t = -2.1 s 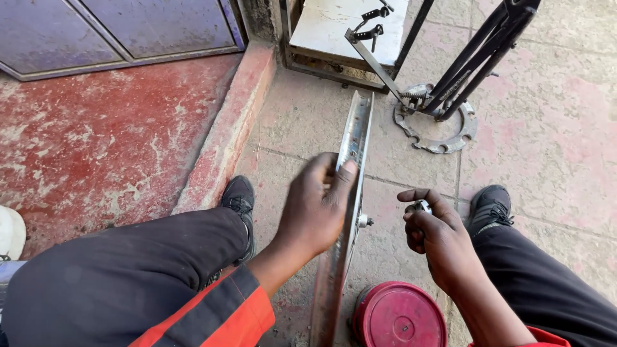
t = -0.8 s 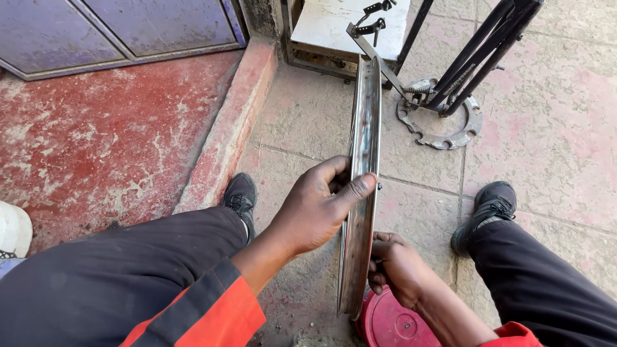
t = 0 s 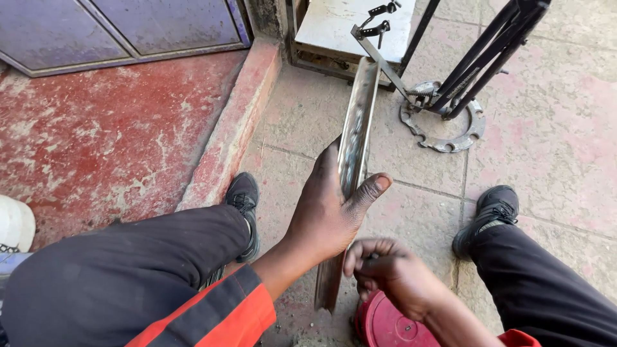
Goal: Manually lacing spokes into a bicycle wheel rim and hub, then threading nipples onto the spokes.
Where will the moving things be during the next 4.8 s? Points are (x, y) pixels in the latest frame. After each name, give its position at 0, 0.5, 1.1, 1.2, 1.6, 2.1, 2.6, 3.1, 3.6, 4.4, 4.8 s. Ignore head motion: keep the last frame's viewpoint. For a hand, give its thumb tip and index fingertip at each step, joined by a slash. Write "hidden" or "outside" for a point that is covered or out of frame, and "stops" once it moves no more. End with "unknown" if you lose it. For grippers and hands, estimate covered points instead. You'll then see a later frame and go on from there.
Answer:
silver spoked bicycle wheel: (349, 185) (373, 182) (369, 169) (367, 167) (360, 187) (361, 188) (359, 188) (353, 211) (356, 213) (343, 212) (340, 212)
ring-shaped metal spoke wrench: hidden hidden hidden hidden (421, 222) hidden hidden hidden (399, 194) (416, 172) (398, 179)
left hand: (385, 179)/(353, 155) (404, 189)/(370, 178) (387, 190)/(362, 160) (384, 187)/(361, 159) (381, 181)/(357, 139) (384, 173)/(350, 114) (374, 171)/(343, 122) (384, 156)/(353, 123) (352, 149)/(365, 176) (355, 150)/(356, 175) (352, 149)/(350, 183)
right hand: (354, 265)/(354, 271) (369, 261)/(350, 255) (373, 247)/(362, 242) (364, 244)/(355, 240) (398, 227)/(397, 224) (375, 247)/(362, 223) (385, 242)/(379, 236) (369, 264)/(365, 266) (381, 201)/(389, 178) (409, 177)/(412, 162) (391, 190)/(394, 164)

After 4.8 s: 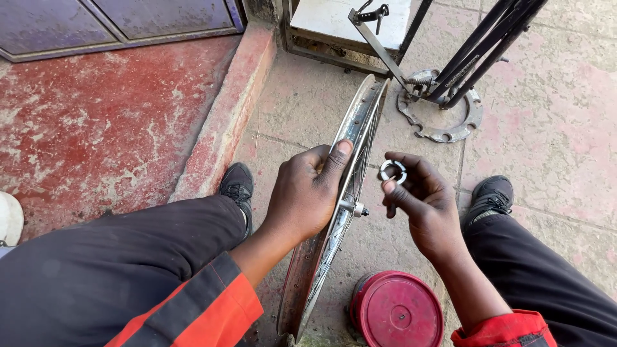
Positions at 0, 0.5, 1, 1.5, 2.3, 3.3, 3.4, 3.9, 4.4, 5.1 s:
silver spoked bicycle wheel: (333, 207) (339, 207) (338, 208) (343, 208) (347, 209) stops
ring-shaped metal spoke wrench: (392, 173) (383, 181) (384, 185) (380, 186) (382, 179) hidden hidden hidden hidden hidden
left hand: (345, 142)/(344, 178) (356, 151)/(344, 141) (345, 153)/(342, 125) (352, 156)/(349, 131) (348, 166)/(351, 135) (358, 168)/(361, 123) (361, 173)/(362, 129) (359, 173)/(357, 134) stops
right hand: (385, 184)/(389, 157) (374, 198)/(379, 163) (372, 202)/(383, 166) (369, 203)/(380, 167) (379, 180)/(373, 183) (374, 196)/(354, 192) (375, 194)/(353, 194) (380, 194)/(354, 196) (363, 199)/(362, 189) (365, 197)/(372, 206)

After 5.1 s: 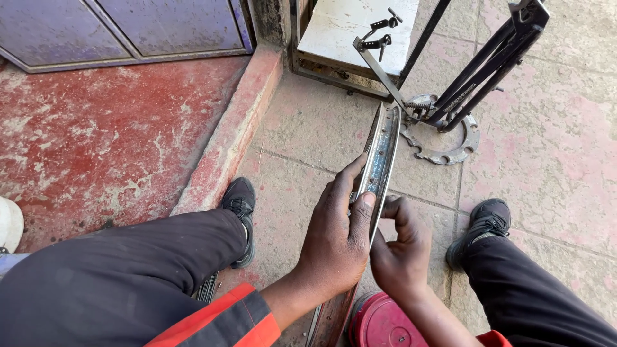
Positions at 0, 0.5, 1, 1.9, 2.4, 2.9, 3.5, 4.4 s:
left hand: (366, 195)/(365, 158) (359, 186)/(358, 165) (363, 172)/(358, 197) (366, 187)/(357, 204) (371, 192)/(371, 179) (377, 195)/(374, 184) (372, 193)/(367, 184) (372, 200)/(367, 190)
right hand: (370, 216)/(377, 225) (360, 222)/(368, 223) (358, 234)/(366, 233) (367, 219)/(369, 216) (378, 210)/(364, 193) (383, 205)/(366, 191) (381, 221)/(382, 219) (358, 221)/(358, 198)

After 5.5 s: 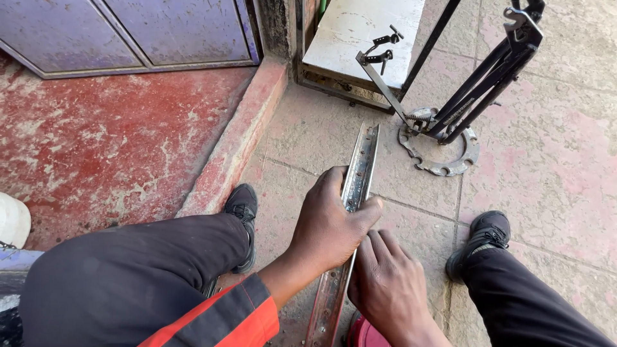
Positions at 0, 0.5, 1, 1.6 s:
silver spoked bicycle wheel: (344, 239) (346, 239) (363, 242) (361, 240)
ring-shaped metal spoke wrench: hidden (367, 252) (400, 225) hidden
left hand: (375, 201)/(357, 192) (372, 197)/(353, 196) (393, 227)/(378, 220) (375, 204)/(371, 225)
right hand: (354, 268)/(359, 261) (373, 263)/(380, 265) (401, 222)/(399, 216) (380, 208)/(379, 208)

